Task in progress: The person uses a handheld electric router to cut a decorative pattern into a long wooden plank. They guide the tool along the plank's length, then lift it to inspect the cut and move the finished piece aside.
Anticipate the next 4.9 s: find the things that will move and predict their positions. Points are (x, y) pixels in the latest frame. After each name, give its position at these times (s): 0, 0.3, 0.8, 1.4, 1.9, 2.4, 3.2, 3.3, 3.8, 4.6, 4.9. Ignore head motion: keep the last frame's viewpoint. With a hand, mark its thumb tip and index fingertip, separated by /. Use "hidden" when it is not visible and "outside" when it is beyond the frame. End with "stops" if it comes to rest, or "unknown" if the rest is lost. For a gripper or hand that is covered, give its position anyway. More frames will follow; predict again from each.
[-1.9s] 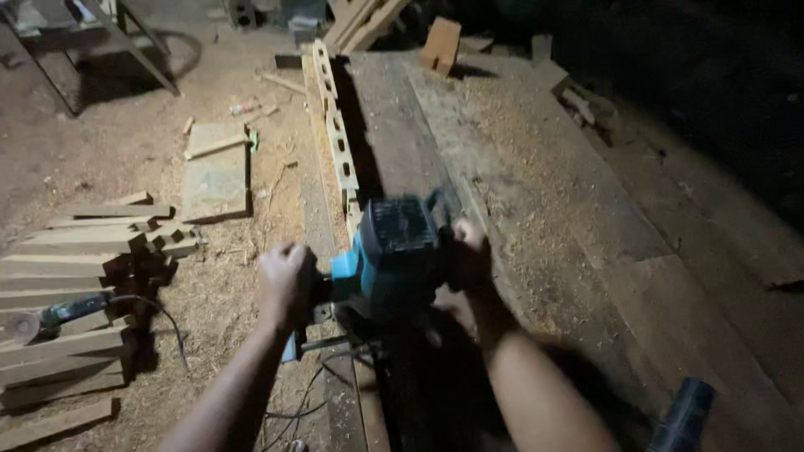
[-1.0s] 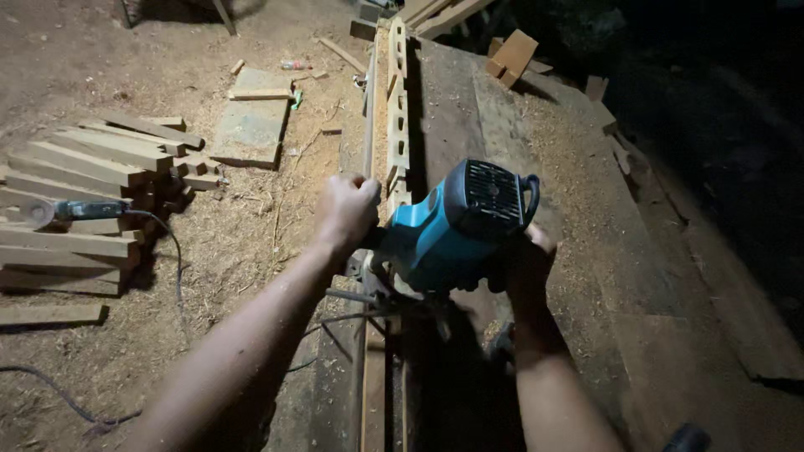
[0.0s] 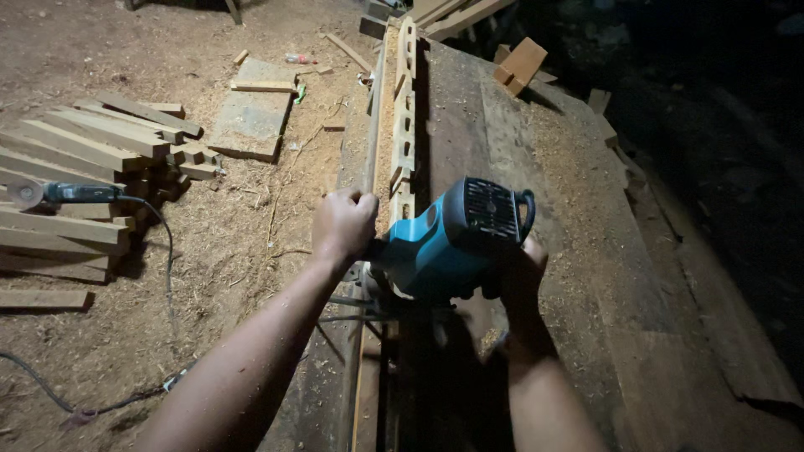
teal and black electric router: (445, 247) (456, 249) (462, 244) (459, 250) (461, 242) (457, 245) (449, 247) (446, 249) (436, 243) (448, 247) (449, 245)
left hand: (370, 201)/(366, 216) (377, 191)/(373, 201) (379, 184)/(378, 199) (375, 194)/(369, 207) (384, 199)/(379, 198) (379, 184)/(374, 188) (375, 198)/(367, 209) (375, 196)/(367, 205) (372, 198)/(363, 209) (382, 197)/(373, 200) (373, 205)/(364, 199)
right hand: (504, 232)/(501, 246) (509, 224)/(503, 236) (522, 233)/(511, 244) (515, 238)/(509, 246) (512, 231)/(503, 239) (516, 226)/(507, 226) (510, 227)/(501, 230) (508, 225)/(500, 228) (534, 241)/(503, 231) (513, 218)/(512, 234) (517, 220)/(514, 242)

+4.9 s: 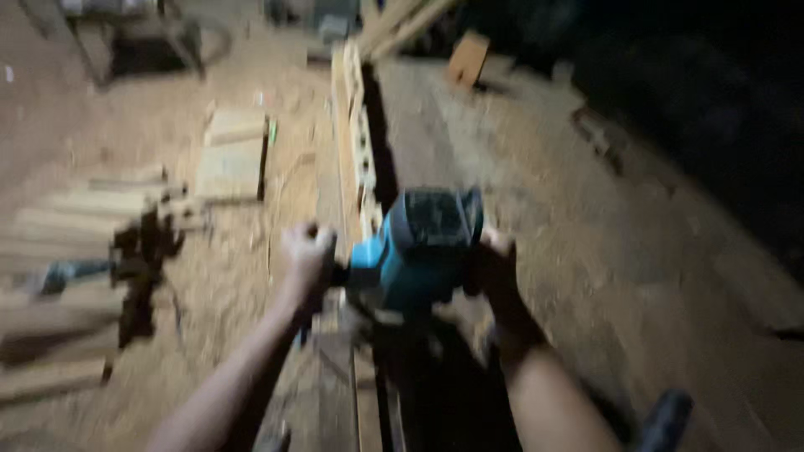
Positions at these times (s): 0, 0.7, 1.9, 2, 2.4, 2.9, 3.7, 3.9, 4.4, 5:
left hand: (327, 233)/(319, 229) (320, 244)/(315, 257) (326, 230)/(324, 242) (324, 232)/(322, 244) (323, 241)/(320, 252) (328, 226)/(322, 237) (327, 234)/(322, 245) (324, 227)/(326, 241) stops
right hand: (469, 221)/(472, 242) (468, 237)/(464, 254) (473, 222)/(468, 235) (471, 225)/(467, 238) (463, 233)/(460, 245) (469, 239)/(465, 245) (471, 240)/(467, 252) (476, 240)/(472, 252) (472, 227)/(465, 240) (471, 238)/(474, 250)

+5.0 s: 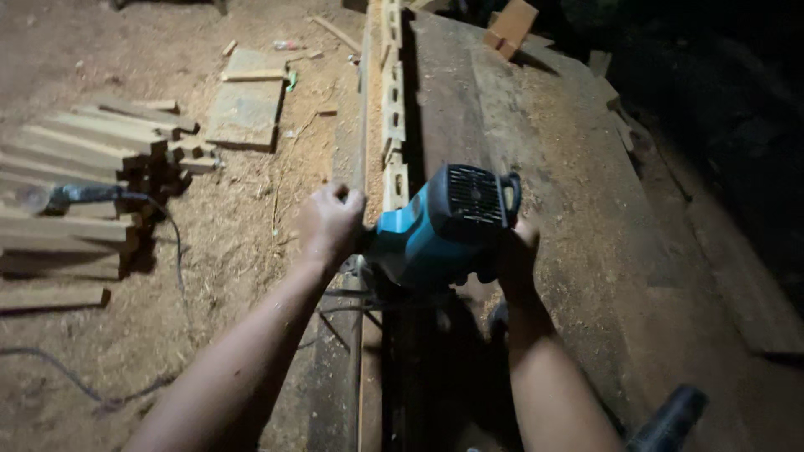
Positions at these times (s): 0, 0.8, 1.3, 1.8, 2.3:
teal and black electric router: (440, 234) (461, 227) (463, 220) stops
left hand: (356, 193)/(350, 201) (370, 185)/(367, 187) stops
right hand: (498, 222)/(498, 235) (516, 213)/(510, 221) (521, 208)/(519, 210) (525, 203)/(521, 202) (525, 204)/(524, 202)

